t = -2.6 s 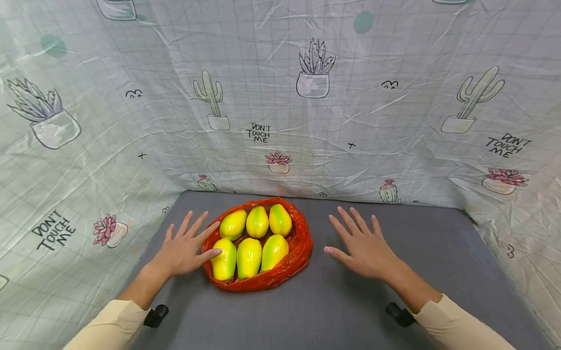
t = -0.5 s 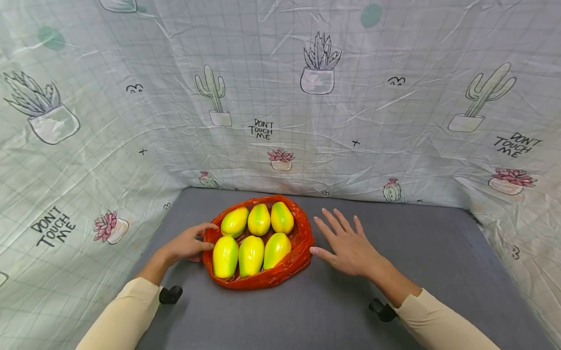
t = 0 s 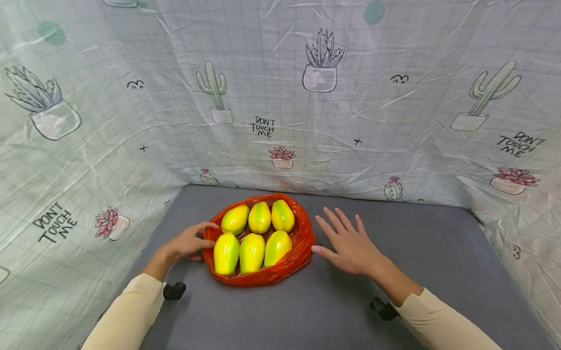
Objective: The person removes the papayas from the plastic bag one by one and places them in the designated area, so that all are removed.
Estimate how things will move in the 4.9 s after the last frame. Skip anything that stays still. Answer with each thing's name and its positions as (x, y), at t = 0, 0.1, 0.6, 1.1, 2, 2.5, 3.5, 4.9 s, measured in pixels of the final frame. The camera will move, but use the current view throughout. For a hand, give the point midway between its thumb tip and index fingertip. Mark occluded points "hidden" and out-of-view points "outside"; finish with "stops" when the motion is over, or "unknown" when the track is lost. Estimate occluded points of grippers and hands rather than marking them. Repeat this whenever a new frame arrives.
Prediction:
right hand: (313, 234) (312, 233) (306, 235) (294, 236) (275, 244) (273, 243) (273, 253) (271, 250)

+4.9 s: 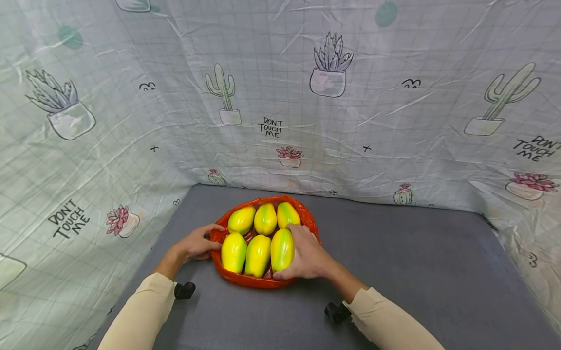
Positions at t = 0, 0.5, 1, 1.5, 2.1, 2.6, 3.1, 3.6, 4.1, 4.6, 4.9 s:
yellow-green papaya: (282, 250) (287, 245) (293, 241) (303, 235) (319, 230) (328, 228) (341, 226) (355, 223) (373, 223) (385, 223) (391, 223)
right hand: (276, 251) (281, 246) (287, 241) (296, 237) (313, 232) (323, 229) (335, 227) (351, 223) (369, 224) (380, 223) (388, 223)

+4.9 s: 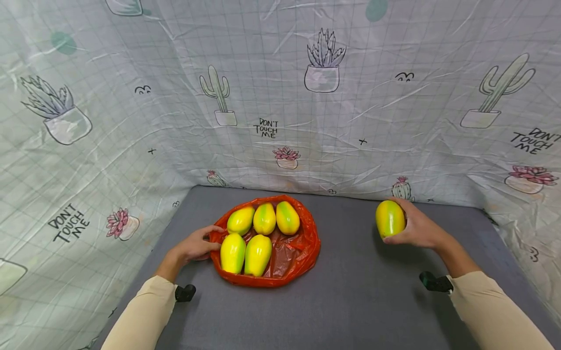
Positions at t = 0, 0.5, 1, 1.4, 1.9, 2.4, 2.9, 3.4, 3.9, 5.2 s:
yellow-green papaya: (390, 220) (405, 220) (415, 223) (420, 225) (424, 227) stops
right hand: (386, 220) (401, 220) (412, 222) (416, 225) (421, 226) (423, 227) (422, 227) (424, 226) (420, 216) (361, 220)

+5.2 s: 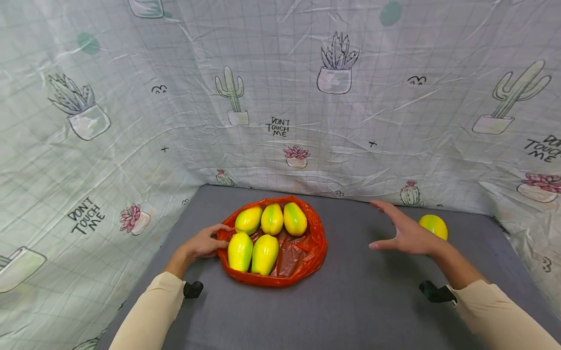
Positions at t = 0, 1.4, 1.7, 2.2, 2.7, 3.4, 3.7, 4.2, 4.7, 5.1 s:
yellow-green papaya: (265, 254) (265, 254) (265, 254) (265, 254) (265, 254) (265, 253) (265, 254) (268, 252) (273, 250) (282, 244)
right hand: (370, 223) (302, 243) (293, 244) (278, 249) (266, 254) (261, 254) (261, 255) (264, 253) (270, 250) (280, 244)

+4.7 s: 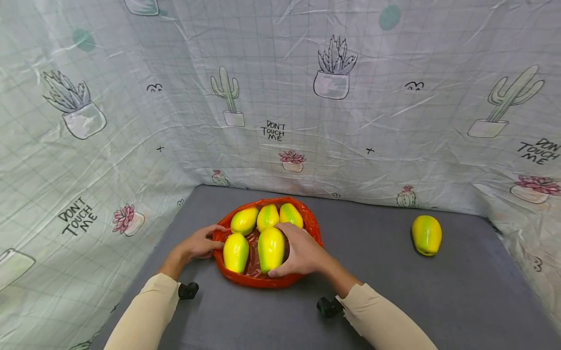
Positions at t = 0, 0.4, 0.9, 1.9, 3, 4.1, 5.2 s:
yellow-green papaya: (271, 250) (280, 243) (290, 239) (310, 234) (333, 231) (370, 225) (387, 222)
right hand: (268, 249) (278, 243) (288, 237) (308, 233) (332, 231) (368, 225) (387, 221)

